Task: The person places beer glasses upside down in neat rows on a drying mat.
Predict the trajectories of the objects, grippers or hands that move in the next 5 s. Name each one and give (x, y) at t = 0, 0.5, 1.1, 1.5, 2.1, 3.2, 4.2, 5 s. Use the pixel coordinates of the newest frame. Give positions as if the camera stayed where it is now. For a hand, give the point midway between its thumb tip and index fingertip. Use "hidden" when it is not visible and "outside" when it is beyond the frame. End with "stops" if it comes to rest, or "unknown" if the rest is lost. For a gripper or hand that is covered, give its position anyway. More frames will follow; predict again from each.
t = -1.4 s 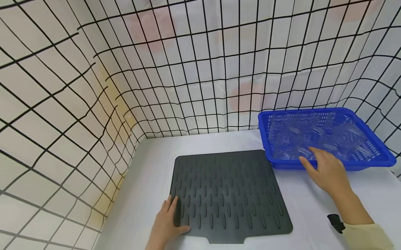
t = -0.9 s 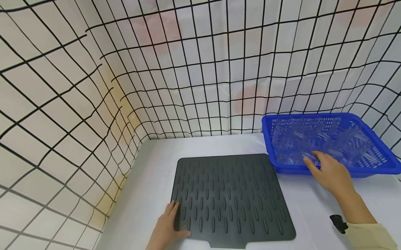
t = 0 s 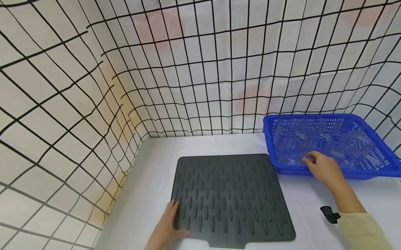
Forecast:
clear beer glass with handle: (290, 150) (290, 150) (290, 150) (291, 148) (292, 144) (279, 149) (257, 162) (249, 164)
right hand: (306, 157) (304, 160) (302, 152) (306, 149) (310, 144) (297, 152) (276, 164) (265, 168)

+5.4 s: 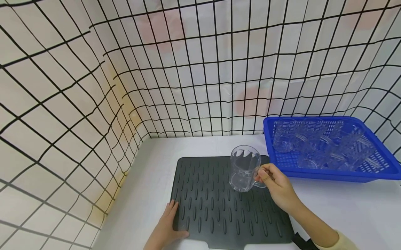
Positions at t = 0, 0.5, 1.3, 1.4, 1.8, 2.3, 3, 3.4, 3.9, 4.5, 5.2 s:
clear beer glass with handle: (244, 169) (238, 172) (232, 176) (233, 176) (233, 177) (232, 178) (230, 179) (226, 185) (224, 194) (225, 200) (226, 208)
right hand: (261, 172) (254, 176) (248, 178) (248, 179) (249, 180) (248, 180) (246, 185) (244, 192) (243, 201) (243, 209) (245, 220)

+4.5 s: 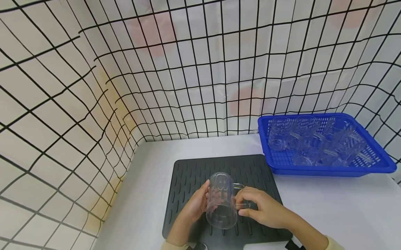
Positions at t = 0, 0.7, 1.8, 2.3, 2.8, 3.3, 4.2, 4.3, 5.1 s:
clear beer glass with handle: (222, 201) (223, 209) (221, 209) (221, 210) (220, 213) (220, 210) (218, 202) (218, 201) (209, 189)
left hand: (218, 183) (223, 190) (219, 188) (219, 188) (219, 188) (219, 187) (218, 188) (218, 188) (208, 182)
right hand: (240, 209) (242, 220) (242, 217) (238, 204) (239, 195) (241, 194) (241, 194) (240, 194) (229, 187)

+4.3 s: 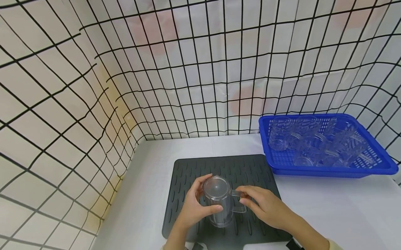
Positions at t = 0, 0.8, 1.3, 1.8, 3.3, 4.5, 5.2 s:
clear beer glass with handle: (219, 201) (209, 188) (201, 177) (196, 171) (189, 162) (185, 160) (185, 159)
left hand: (219, 188) (209, 181) (202, 171) (196, 165) (189, 157) (185, 153) (183, 157)
right hand: (241, 194) (229, 187) (220, 176) (215, 170) (205, 161) stops

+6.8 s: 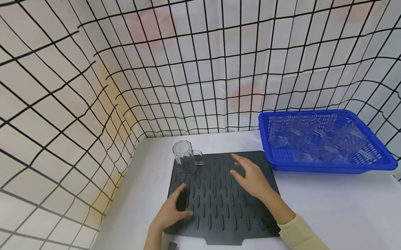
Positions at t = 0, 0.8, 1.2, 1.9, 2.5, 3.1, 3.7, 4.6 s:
left hand: (192, 197) (196, 211) stops
right hand: (234, 163) (259, 167) (280, 162) (311, 152) (329, 148) (335, 145) (332, 148) (324, 151)

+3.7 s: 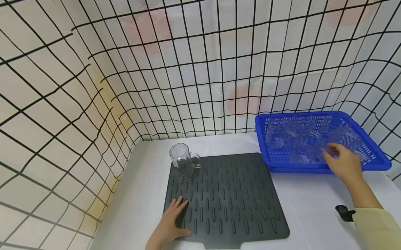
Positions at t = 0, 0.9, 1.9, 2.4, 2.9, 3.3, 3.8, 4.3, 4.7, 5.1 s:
clear beer glass with handle: (303, 149) (303, 148) (306, 148) (308, 146) (308, 142) (307, 140) (300, 140) (294, 141) (287, 144) (277, 151)
right hand: (328, 149) (320, 152) (321, 149) (323, 146) (326, 141) (327, 139) (319, 140) (313, 142) (306, 147) (296, 153)

